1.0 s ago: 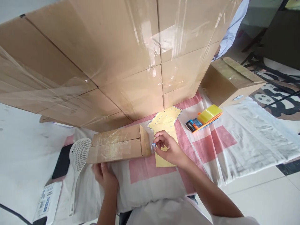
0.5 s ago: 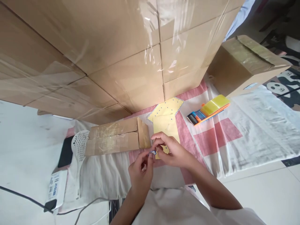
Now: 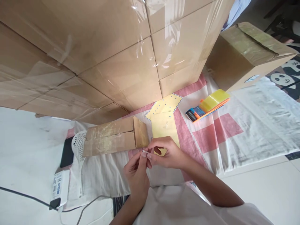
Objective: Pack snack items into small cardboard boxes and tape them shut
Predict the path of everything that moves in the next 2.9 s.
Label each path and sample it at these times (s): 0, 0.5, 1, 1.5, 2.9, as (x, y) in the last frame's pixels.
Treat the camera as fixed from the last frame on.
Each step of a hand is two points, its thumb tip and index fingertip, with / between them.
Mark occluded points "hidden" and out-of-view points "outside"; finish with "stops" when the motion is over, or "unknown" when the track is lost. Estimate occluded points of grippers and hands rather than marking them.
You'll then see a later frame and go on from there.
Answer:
small blue and white sticker: (146, 153) (147, 153) (151, 149) (148, 151) (144, 136)
left hand: (145, 153)/(150, 155) (144, 151)/(144, 152) (142, 151)/(146, 157) (143, 150)/(147, 156) (137, 149)/(129, 146)
right hand: (148, 155)/(148, 156) (151, 157)/(153, 156) (150, 149)/(153, 149) (151, 151)/(155, 152) (148, 146)/(142, 133)

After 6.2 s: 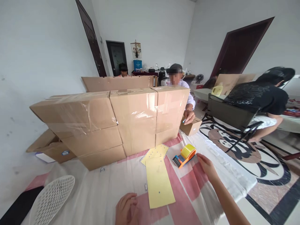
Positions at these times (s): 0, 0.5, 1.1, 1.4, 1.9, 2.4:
left hand: (136, 203)/(137, 206) (129, 201)/(133, 207) (128, 203)/(126, 218) (129, 203)/(125, 218) stops
right hand: (197, 156)/(195, 154) (185, 204)/(185, 193) (181, 131)/(180, 129) (179, 123)/(180, 121) (179, 127)/(180, 126) (160, 173)/(156, 176)

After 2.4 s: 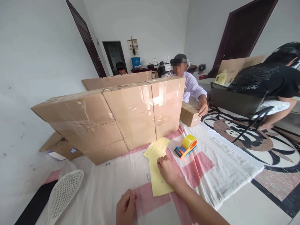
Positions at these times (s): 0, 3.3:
left hand: (133, 191)/(130, 205) (71, 159)/(75, 158)

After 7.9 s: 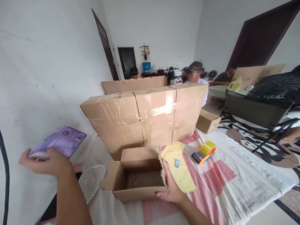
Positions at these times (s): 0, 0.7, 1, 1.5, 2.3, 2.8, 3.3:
small cardboard box with torn flap: (139, 177) (141, 181) (141, 181) (140, 183) (143, 183) (143, 184) (144, 186)
purple soft packet: hidden (150, 175) (148, 177) (148, 186) stops
right hand: (156, 194)/(162, 161) (156, 195)/(163, 160) (156, 195)/(163, 161) (162, 192)/(160, 169) (162, 175)/(155, 159) (158, 154)/(163, 162) (162, 171)/(155, 167)

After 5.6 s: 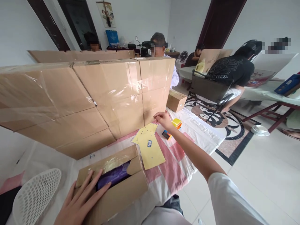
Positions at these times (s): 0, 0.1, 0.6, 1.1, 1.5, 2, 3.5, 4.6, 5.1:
small cardboard box with torn flap: (112, 184) (112, 185) (110, 189) (113, 182) (112, 182) (108, 177) (97, 173) stops
orange and blue tape dispenser with yellow roll: (173, 127) (173, 127) (173, 127) (173, 127) (173, 127) (170, 129) (167, 146) (166, 169) (171, 144)
small blue and white sticker: (154, 119) (151, 121) (148, 139) stops
strip of clear tape: hidden hidden hidden hidden hidden hidden (161, 168) (149, 176) (144, 173)
left hand: (95, 216)/(109, 184) (95, 216)/(109, 184) (89, 219)/(98, 188) (95, 184)/(88, 170) (93, 185)/(86, 172) (105, 196)/(103, 175) (162, 178)/(164, 184) (151, 177)/(154, 185) (144, 176)/(149, 173)
right hand: (156, 116)/(154, 117) (153, 122)/(149, 121) (147, 140)/(141, 135) (142, 158)/(136, 146) (179, 131)/(178, 129) (171, 123)/(169, 123) (178, 134)/(170, 138) (176, 142)/(169, 147) (176, 131)/(173, 134)

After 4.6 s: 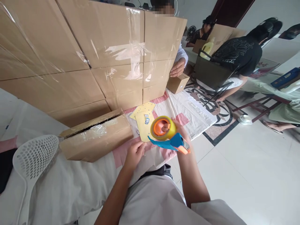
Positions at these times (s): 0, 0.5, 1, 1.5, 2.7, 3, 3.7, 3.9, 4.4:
small cardboard box with torn flap: (96, 137) (96, 137) (96, 137) (96, 137) (96, 137) (98, 134) (98, 135) (100, 134) (102, 132)
orange and blue tape dispenser with yellow roll: (166, 134) (171, 117) (167, 113) stops
strip of clear tape: (147, 143) (143, 141) hidden hidden (126, 131) (116, 113) (110, 121) (113, 123) (114, 122)
left hand: (149, 144)/(151, 151) (143, 143)/(147, 142) (136, 146)/(138, 142) (139, 147)/(143, 145) (124, 148)/(121, 136) (111, 133)/(109, 124) (105, 133)/(98, 125) (106, 134)/(109, 125) (112, 136)/(114, 128)
right hand: (177, 114)/(168, 120) (175, 107)/(172, 112) (176, 71)/(176, 70) (155, 90)/(156, 89) (129, 122)/(131, 128) (119, 103)/(126, 108) (110, 118)/(115, 117) (111, 119)/(115, 118) (110, 120)/(109, 108)

